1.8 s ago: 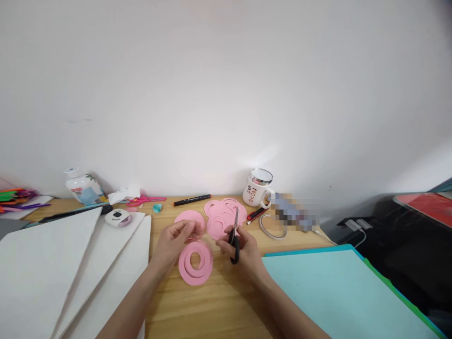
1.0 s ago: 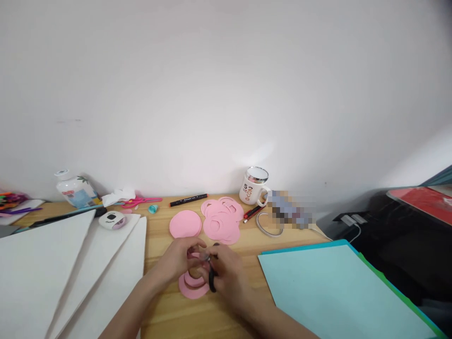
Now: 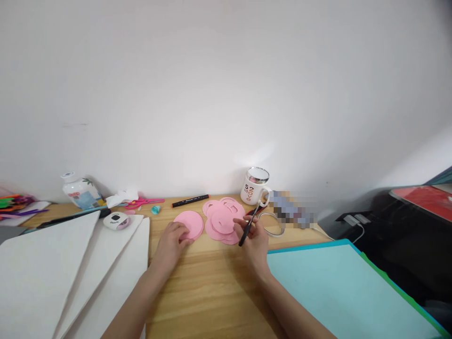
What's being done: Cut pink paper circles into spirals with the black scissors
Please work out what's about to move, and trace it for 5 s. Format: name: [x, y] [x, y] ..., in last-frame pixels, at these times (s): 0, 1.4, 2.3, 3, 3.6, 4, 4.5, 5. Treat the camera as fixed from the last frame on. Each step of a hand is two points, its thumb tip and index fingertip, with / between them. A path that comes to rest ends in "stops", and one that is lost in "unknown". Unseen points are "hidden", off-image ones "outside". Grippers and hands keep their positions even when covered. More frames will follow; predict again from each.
black scissors: [249, 226] [224, 240] [232, 238] [216, 258] [221, 256] stops
pink paper circle: [189, 225] [191, 227] [206, 235] [196, 225] [198, 231] stops
left hand: [190, 240]/[191, 235] [186, 230]/[189, 232] [211, 242]/[208, 261] [203, 233]/[197, 259] [206, 237]/[204, 244] [207, 239]/[206, 242] [209, 240]/[208, 246] [210, 241]/[206, 238]
right hand: [235, 225]/[243, 221] [211, 243]/[218, 239] [217, 240]/[226, 232] [202, 276]/[208, 251] [209, 269]/[213, 256] [209, 269]/[214, 258] stops

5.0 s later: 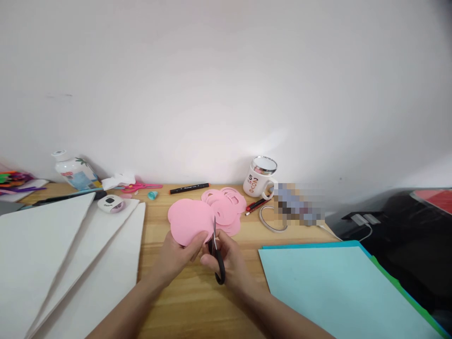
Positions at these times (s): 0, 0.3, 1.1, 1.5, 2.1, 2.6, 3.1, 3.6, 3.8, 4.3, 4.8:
left hand: [204, 233]/[201, 229] [204, 234]/[195, 250] [206, 237]/[196, 247] [205, 236]/[194, 250] [200, 228]/[189, 256] [205, 233]/[191, 255] [202, 232]/[190, 256] [200, 227]/[192, 255] [206, 231]/[193, 257] [207, 234]/[193, 256] [204, 233]/[189, 256]

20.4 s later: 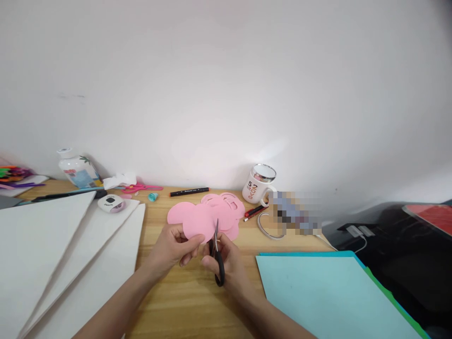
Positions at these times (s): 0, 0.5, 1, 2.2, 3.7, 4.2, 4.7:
right hand: [202, 259]/[209, 248] [203, 258]/[208, 247] [201, 259]/[208, 248] [202, 255]/[211, 238] stops

